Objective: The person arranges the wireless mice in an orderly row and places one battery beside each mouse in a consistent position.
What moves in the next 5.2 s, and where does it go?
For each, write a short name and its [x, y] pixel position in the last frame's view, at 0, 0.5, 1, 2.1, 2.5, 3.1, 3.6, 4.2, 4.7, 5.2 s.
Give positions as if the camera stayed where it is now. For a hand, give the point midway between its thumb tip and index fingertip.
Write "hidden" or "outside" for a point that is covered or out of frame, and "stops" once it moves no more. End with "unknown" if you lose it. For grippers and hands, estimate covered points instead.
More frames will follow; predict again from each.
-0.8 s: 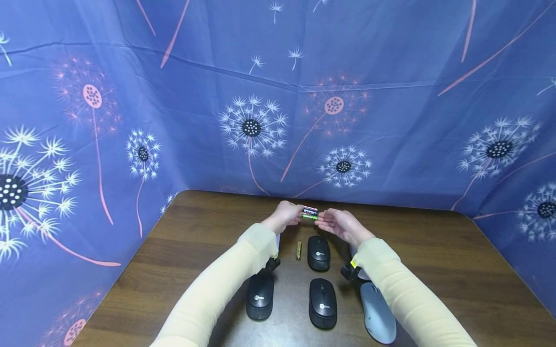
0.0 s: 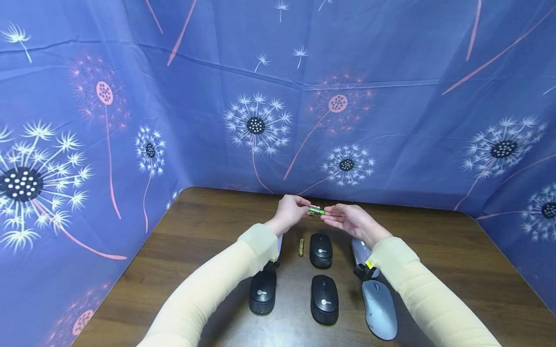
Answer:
green battery: [317, 211] [321, 210] [331, 214] [348, 233] [349, 244] [349, 252] stops
left hand: [315, 208] [320, 208] [333, 218] [354, 248] [354, 256] [354, 261] stops
right hand: [335, 209] [339, 206] [344, 209] [355, 227] [357, 233] [354, 240] [353, 244] stops

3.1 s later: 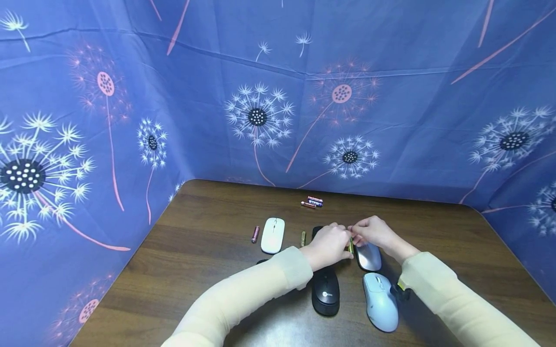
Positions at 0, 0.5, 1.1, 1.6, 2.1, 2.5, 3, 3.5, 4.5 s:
left hand: [357, 255] [355, 258] [356, 255] [354, 255] [354, 255] [352, 257] [345, 247] [323, 219] [304, 190]
right hand: [356, 233] [356, 237] [355, 239] [355, 240] [355, 239] [354, 236] [350, 228] [345, 220] [335, 200]

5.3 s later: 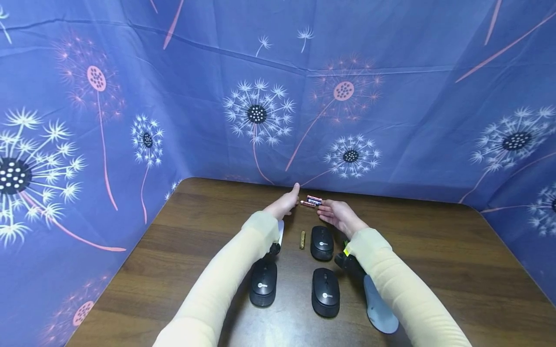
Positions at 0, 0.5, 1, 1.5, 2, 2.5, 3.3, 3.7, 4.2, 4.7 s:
red and black battery: [308, 204] [309, 204] [308, 205] [306, 205] [307, 204] [309, 203] [306, 198] [301, 200] [292, 207] [279, 213]
left hand: [304, 190] [305, 190] [305, 192] [305, 192] [306, 199] [306, 199] [304, 195] [297, 197] [286, 205] [272, 217]
right hand: [328, 203] [325, 202] [326, 203] [327, 203] [326, 204] [324, 202] [323, 200] [318, 201] [308, 205] [294, 211]

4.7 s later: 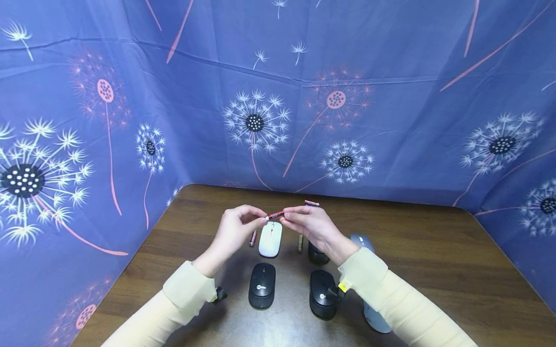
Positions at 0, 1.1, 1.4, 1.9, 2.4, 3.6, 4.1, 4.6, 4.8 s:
red and black battery: [275, 215] [250, 250] [246, 255] [245, 264] [246, 268] [244, 272] stops
left hand: [270, 219] [249, 260] [245, 267] [243, 276] [245, 279] [243, 284] [243, 285] [251, 275] [261, 267]
right hand: [291, 214] [260, 245] [256, 250] [252, 256] [253, 260] [250, 264] [254, 260] [267, 251] [274, 248]

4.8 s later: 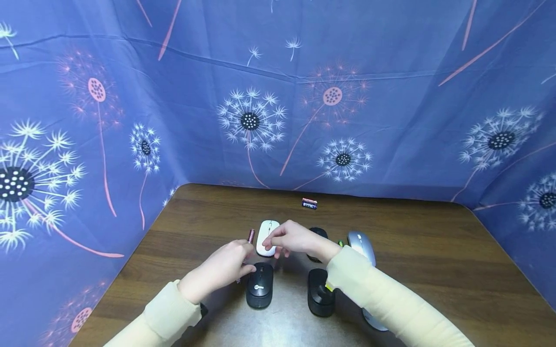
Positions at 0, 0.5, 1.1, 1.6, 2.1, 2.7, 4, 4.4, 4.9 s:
left hand: [258, 267] [281, 242] [301, 204] [304, 191] [303, 190] [308, 194] stops
right hand: [271, 247] [295, 229] [322, 206] [340, 193] [341, 194] [334, 202] [329, 205] stops

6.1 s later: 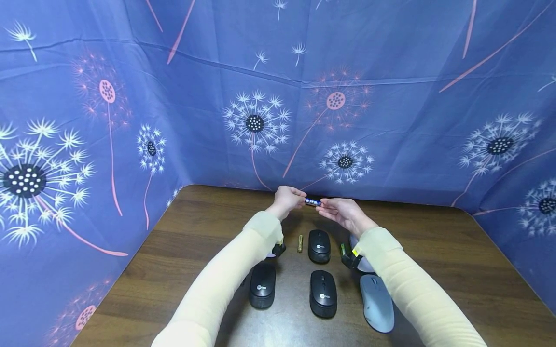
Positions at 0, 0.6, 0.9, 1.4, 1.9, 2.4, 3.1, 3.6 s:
blue battery with white lettering: [313, 202] [313, 201] [313, 198] [313, 194] [312, 204] [309, 222] [307, 255] [305, 269]
left hand: [311, 198] [312, 196] [310, 195] [311, 194] [311, 207] [309, 230] [311, 264] [309, 279]
right hand: [329, 202] [326, 201] [326, 196] [328, 190] [326, 199] [322, 218] [315, 247] [311, 262]

